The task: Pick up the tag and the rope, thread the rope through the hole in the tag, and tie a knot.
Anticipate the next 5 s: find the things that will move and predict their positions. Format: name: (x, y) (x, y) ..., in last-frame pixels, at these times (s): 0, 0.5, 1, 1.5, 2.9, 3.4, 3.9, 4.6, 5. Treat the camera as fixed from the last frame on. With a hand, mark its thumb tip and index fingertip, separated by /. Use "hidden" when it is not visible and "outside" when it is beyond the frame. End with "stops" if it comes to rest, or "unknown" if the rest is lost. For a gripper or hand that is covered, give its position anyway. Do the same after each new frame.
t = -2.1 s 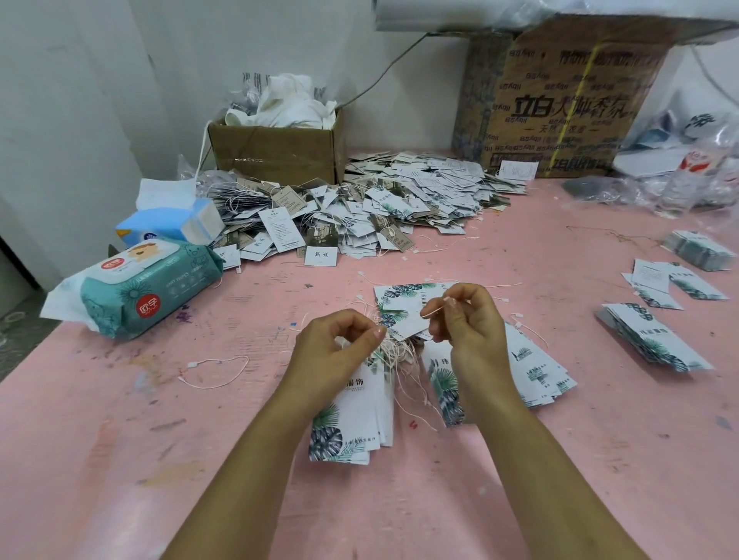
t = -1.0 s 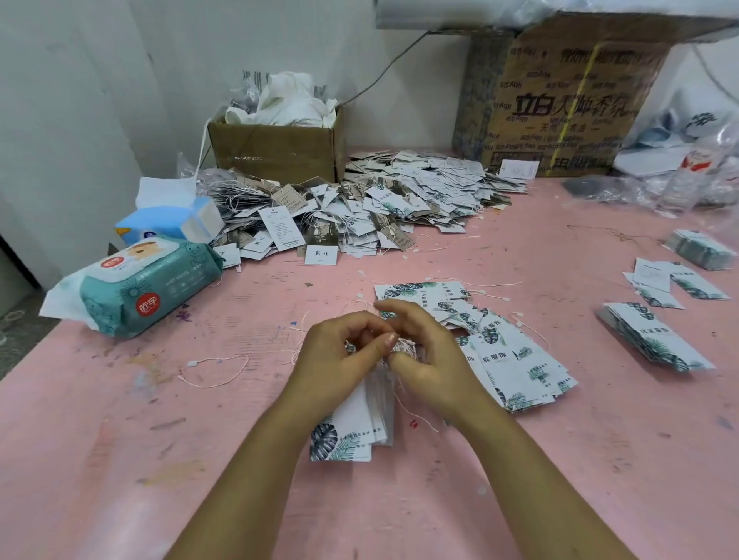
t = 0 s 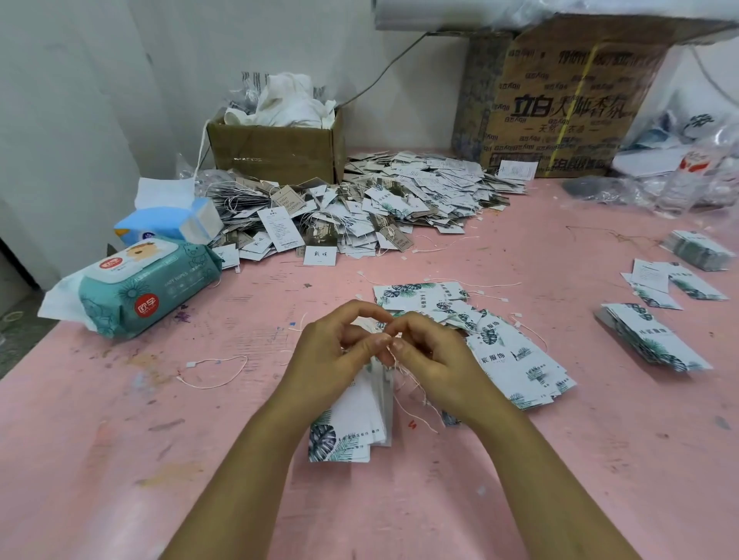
white leaf-print paper tag: (348, 413) (348, 413) (348, 413) (344, 405) (353, 388) (375, 376) (378, 382) (389, 380) (382, 379)
white leaf-print paper tag: (448, 381) (448, 381) (448, 381) (456, 385) (404, 383) (389, 376) (379, 383) (389, 380) (382, 379)
thin white tag string: (393, 351) (385, 340) (452, 315) hidden (455, 419) (444, 424) (441, 423) (441, 415) (441, 399)
left hand: (392, 336)/(396, 320) (390, 331)/(396, 317) (351, 358)/(373, 345) (359, 366)/(368, 336) (384, 323)/(384, 309) (389, 340)/(385, 315) (380, 332)/(382, 304) (383, 335)/(378, 317) (376, 332)/(377, 314)
right hand: (386, 341)/(381, 341) (377, 346)/(374, 338) (453, 320)/(435, 313) (437, 354)/(442, 327) (400, 327)/(410, 340) (400, 316)/(407, 333) (398, 318)/(390, 340) (417, 307)/(411, 334) (407, 319)/(405, 311)

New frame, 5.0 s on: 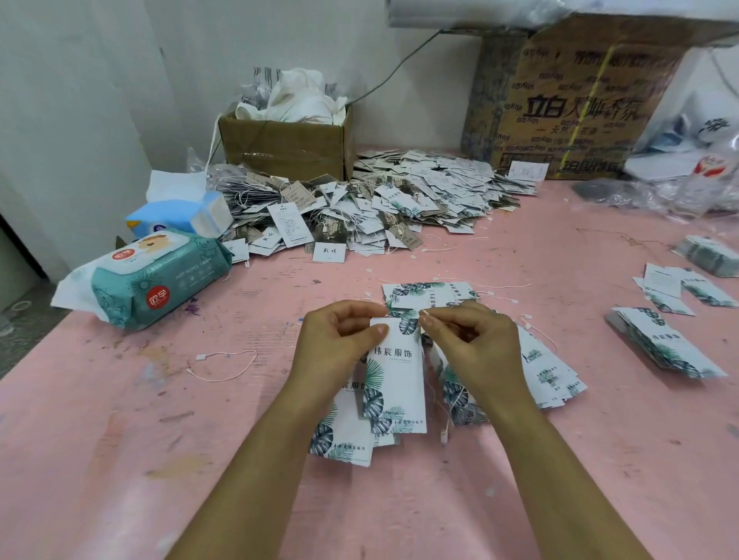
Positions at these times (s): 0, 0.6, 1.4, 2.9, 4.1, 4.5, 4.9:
white leaf-print paper tag: (395, 376) (396, 379) (394, 382) (408, 380) (408, 397) (407, 398) (387, 359)
white leaf-print paper tag: (395, 376) (396, 379) (394, 382) hidden hidden hidden (380, 351)
thin white tag string: (451, 398) (439, 376) (424, 372) (433, 387) hidden hidden (408, 366)
left hand: (387, 330)/(389, 312) (385, 330)/(386, 315) (388, 332)/(390, 318) (394, 330)/(397, 314) (395, 342)/(407, 338) (396, 348)/(400, 351) (359, 310)/(367, 317)
right hand: (419, 317)/(417, 309) (423, 318)/(416, 307) (410, 324)/(405, 316) (403, 330)/(402, 327) (401, 333)/(396, 333) (400, 334)/(396, 334) (402, 332)/(394, 315)

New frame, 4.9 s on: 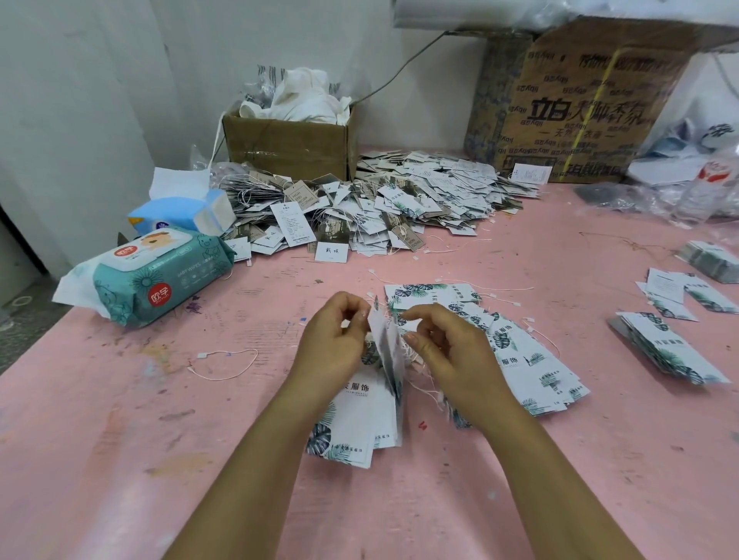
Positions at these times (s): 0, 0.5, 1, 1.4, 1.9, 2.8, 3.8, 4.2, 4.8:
white leaf-print paper tag: (389, 360) (398, 356) (395, 358) (395, 358) (405, 369) (408, 372) stops
thin white tag string: (410, 367) (373, 305) (369, 312) (374, 311) (409, 335) (417, 347) (412, 349) stops
left hand: (361, 311)/(370, 318) (335, 293)/(336, 292) (327, 284)/(328, 285) (350, 294)/(352, 276) (400, 319)/(402, 311) (402, 324)/(406, 326) (408, 335)/(412, 336) (405, 342)/(409, 340) (407, 334)/(409, 334)
right hand: (405, 333)/(397, 317) (414, 322)/(420, 334) (442, 317)/(425, 306) (433, 318)/(431, 308) (409, 324)/(404, 311) (404, 326)/(402, 317) (404, 334)/(410, 332) (400, 340)/(405, 339) (404, 336)/(404, 331)

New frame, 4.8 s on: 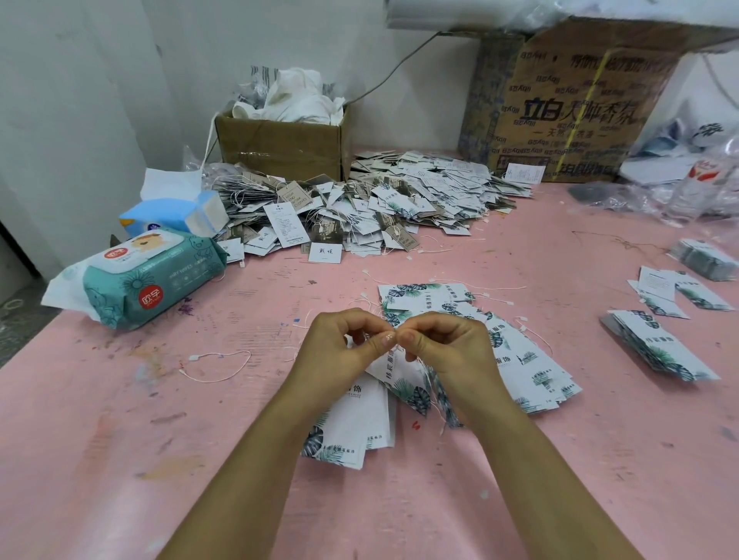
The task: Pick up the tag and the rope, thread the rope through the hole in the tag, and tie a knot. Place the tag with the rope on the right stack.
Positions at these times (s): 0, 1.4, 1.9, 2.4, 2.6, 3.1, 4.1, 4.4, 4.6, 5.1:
white leaf-print paper tag: (402, 375) (403, 325) (401, 299) (416, 298) (416, 316) stops
thin white tag string: hidden hidden hidden hidden hidden hidden (389, 332) (395, 329) (399, 330) (447, 311)
left hand: (399, 334)/(401, 335) (374, 308)/(384, 316) (383, 324)/(384, 318) (361, 313)/(371, 305) (362, 335)/(366, 313) (362, 335)/(375, 333) (379, 328)/(399, 309) (377, 333)/(391, 314) (390, 341)/(395, 314) (382, 324)/(389, 329)
right hand: (396, 336)/(396, 331) (409, 326)/(415, 309) (419, 306)/(413, 312) (425, 314)/(428, 321) (435, 310)/(417, 311) (443, 304)/(433, 302) (385, 344)/(382, 327) (402, 322)/(397, 324) (403, 320)/(398, 322) (450, 301)/(451, 305)

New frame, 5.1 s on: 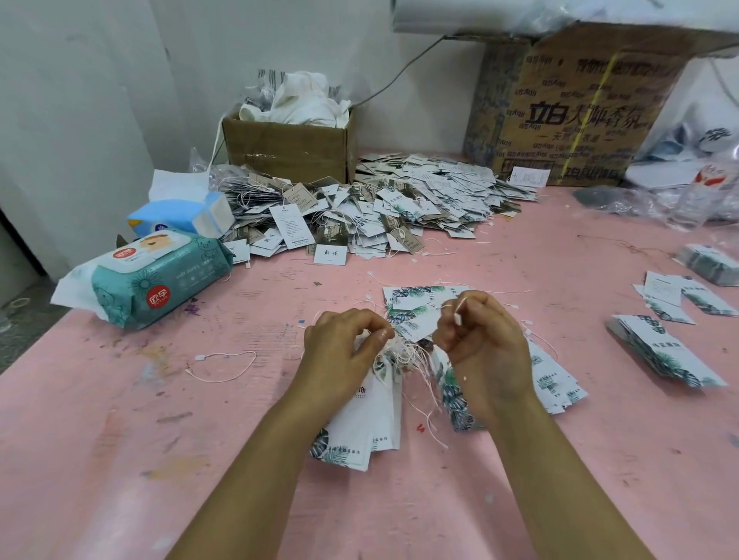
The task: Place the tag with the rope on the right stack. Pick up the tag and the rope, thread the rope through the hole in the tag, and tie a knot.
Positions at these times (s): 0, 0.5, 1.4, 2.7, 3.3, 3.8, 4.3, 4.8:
thin white tag string: (453, 314) (471, 308) (408, 336) (403, 334) (393, 331) (399, 332) (404, 337) (464, 322)
left hand: (388, 326)/(394, 331) (379, 324)/(382, 331) (404, 330)/(410, 327) (392, 331)/(398, 326) (384, 328)/(392, 326) (392, 338)/(400, 338) (394, 336)/(403, 335) (348, 343)/(360, 318)
right hand: (456, 304)/(457, 308) (472, 305)/(481, 314) (408, 323)/(401, 339) (407, 327)/(402, 335) (393, 336)/(397, 313) (400, 326)/(402, 321) (406, 337)/(394, 326) (462, 327)/(446, 316)

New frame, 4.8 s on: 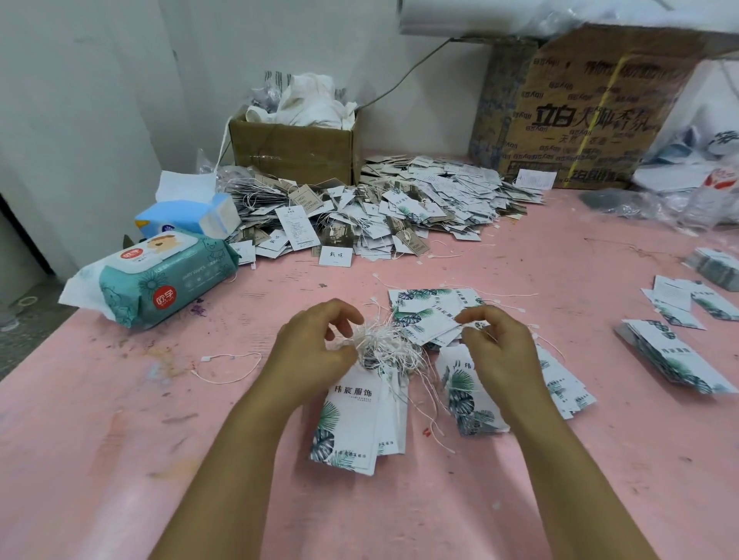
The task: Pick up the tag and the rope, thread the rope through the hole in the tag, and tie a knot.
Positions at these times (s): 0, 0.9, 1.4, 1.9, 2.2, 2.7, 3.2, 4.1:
white leaf-print paper tag: (348, 416) (346, 399) (350, 369) (373, 379) (372, 378) (397, 377) (393, 366) (388, 379)
white leaf-print paper tag: (469, 391) (472, 390) (473, 382) (428, 374) (426, 380) (407, 373) (394, 367) (389, 380)
thin white tag string: (471, 326) (493, 333) (505, 338) hidden hidden hidden (447, 323) (422, 334)
left hand: (355, 346)/(367, 320) (368, 351)/(358, 311) (361, 331)/(353, 300) (393, 326)/(398, 312) (386, 307)/(398, 306) (409, 345)/(410, 308) (399, 334)/(400, 306) (408, 340)/(407, 321)
right hand: (469, 330)/(453, 320) (454, 350)/(472, 337) (466, 339)/(489, 331) (440, 327)/(447, 337) (436, 329)/(444, 343) (430, 327)/(437, 338) (443, 316)/(445, 323) (426, 335)/(423, 338)

